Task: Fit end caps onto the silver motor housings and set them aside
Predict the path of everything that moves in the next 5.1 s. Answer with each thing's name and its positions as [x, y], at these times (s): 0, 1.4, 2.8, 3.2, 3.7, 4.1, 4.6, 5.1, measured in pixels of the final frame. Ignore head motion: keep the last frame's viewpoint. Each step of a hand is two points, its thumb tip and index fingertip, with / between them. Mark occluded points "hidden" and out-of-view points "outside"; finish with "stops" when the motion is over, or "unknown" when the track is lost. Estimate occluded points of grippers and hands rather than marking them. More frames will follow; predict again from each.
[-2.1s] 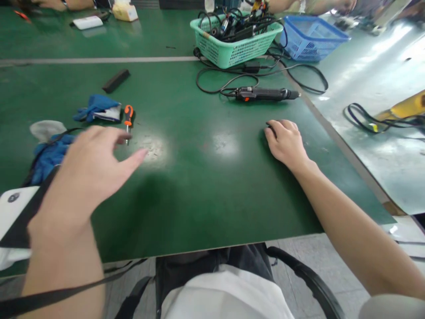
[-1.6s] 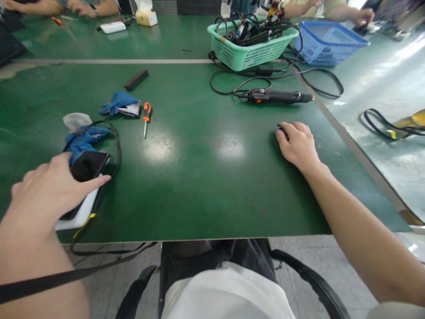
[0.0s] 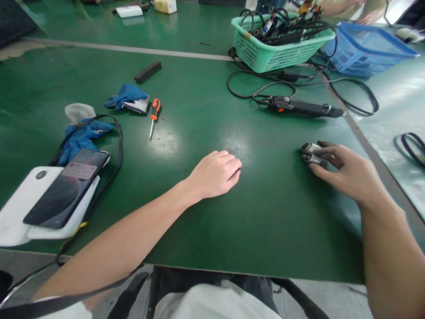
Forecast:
left hand: [238, 171]/[235, 173] [232, 170]/[228, 168] stops

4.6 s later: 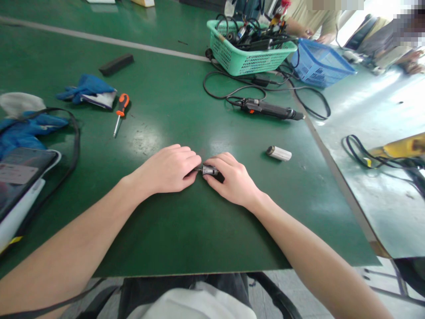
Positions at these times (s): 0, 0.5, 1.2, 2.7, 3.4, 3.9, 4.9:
short silver motor with shaft: [209, 170] [210, 170] [211, 169] [278, 174] [289, 143] [271, 147] [225, 155]
long silver cylindrical motor housing: [280, 153] [280, 153] [280, 153] [280, 153] [280, 153] [253, 154] [200, 155]
left hand: [196, 171]/[192, 171] [195, 171]/[192, 171] [195, 170]/[190, 173] [202, 178]/[192, 174] [200, 177]/[192, 175] [197, 173]/[191, 173] [193, 159]/[192, 153]
right hand: [206, 174]/[202, 169] [208, 174]/[203, 169] [210, 174]/[205, 169] [277, 182]/[267, 171] [293, 149]/[284, 141] [248, 157]/[244, 147] [228, 158]/[216, 149]

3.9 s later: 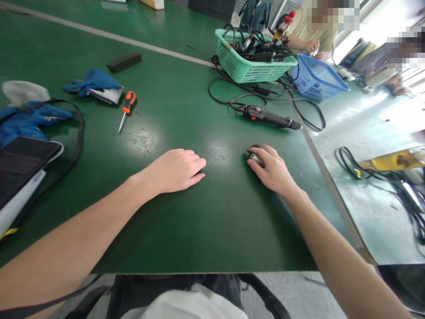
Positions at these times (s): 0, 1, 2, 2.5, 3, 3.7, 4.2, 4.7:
short silver motor with shaft: [272, 153] [229, 158] [211, 176] [212, 174] stops
long silver cylindrical motor housing: [256, 159] [207, 156] [206, 151] stops
left hand: [201, 174]/[195, 173] [198, 160]/[197, 153] [196, 155]/[198, 146] [203, 170]/[202, 167] [202, 173]/[200, 172] [203, 172]/[202, 171] [203, 171]/[200, 170] [201, 171]/[197, 170]
right hand: [250, 161]/[246, 152] [232, 161]/[220, 151] [210, 181]/[204, 170] [213, 178]/[205, 170] [213, 177]/[207, 168] stops

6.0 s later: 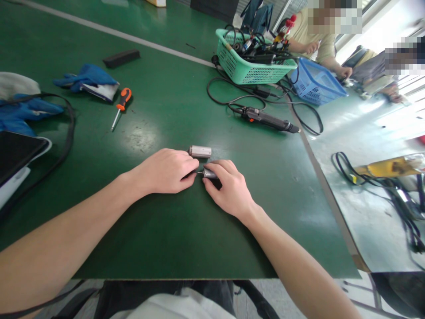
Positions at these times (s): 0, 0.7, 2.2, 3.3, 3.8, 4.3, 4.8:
short silver motor with shaft: [209, 174] [210, 174] [290, 159] [294, 161] stops
long silver cylindrical motor housing: [201, 152] [201, 152] [201, 152] [213, 170] stops
left hand: [193, 173]/[187, 174] [195, 174]/[189, 175] [195, 160]/[191, 156] [200, 175]/[197, 169] [199, 172]/[196, 170] [198, 171]/[194, 173] [196, 170]/[192, 172]
right hand: [208, 178]/[203, 169] [208, 178]/[203, 169] [292, 163]/[283, 156] [206, 176]/[206, 167] stops

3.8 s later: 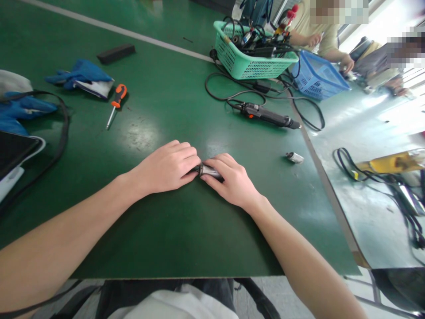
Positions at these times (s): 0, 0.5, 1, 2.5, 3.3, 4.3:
long silver cylindrical motor housing: [211, 171] [210, 171] [210, 170] [210, 170] [210, 170] [283, 141]
right hand: [203, 177]/[202, 168] [204, 177]/[200, 167] [204, 177]/[200, 166] [204, 177]/[200, 166] [205, 177]/[200, 166] [282, 143]/[278, 138]

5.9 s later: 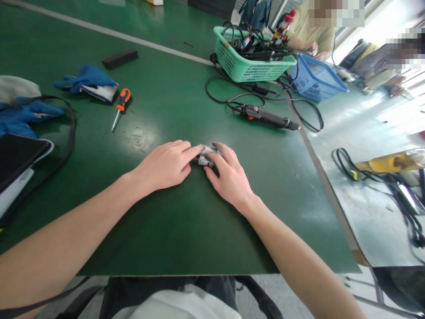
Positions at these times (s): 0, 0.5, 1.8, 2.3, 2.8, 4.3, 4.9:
short silver motor with shaft: [205, 161] [205, 177] [208, 176] stops
left hand: [187, 161]/[202, 148] [188, 161]/[202, 150] [196, 175]/[190, 176] [196, 176]/[194, 175] [196, 175]/[193, 176] [193, 174]/[190, 174] [193, 174]/[189, 175]
right hand: [208, 168]/[203, 158] [209, 181]/[202, 177] [208, 181]/[203, 172] stops

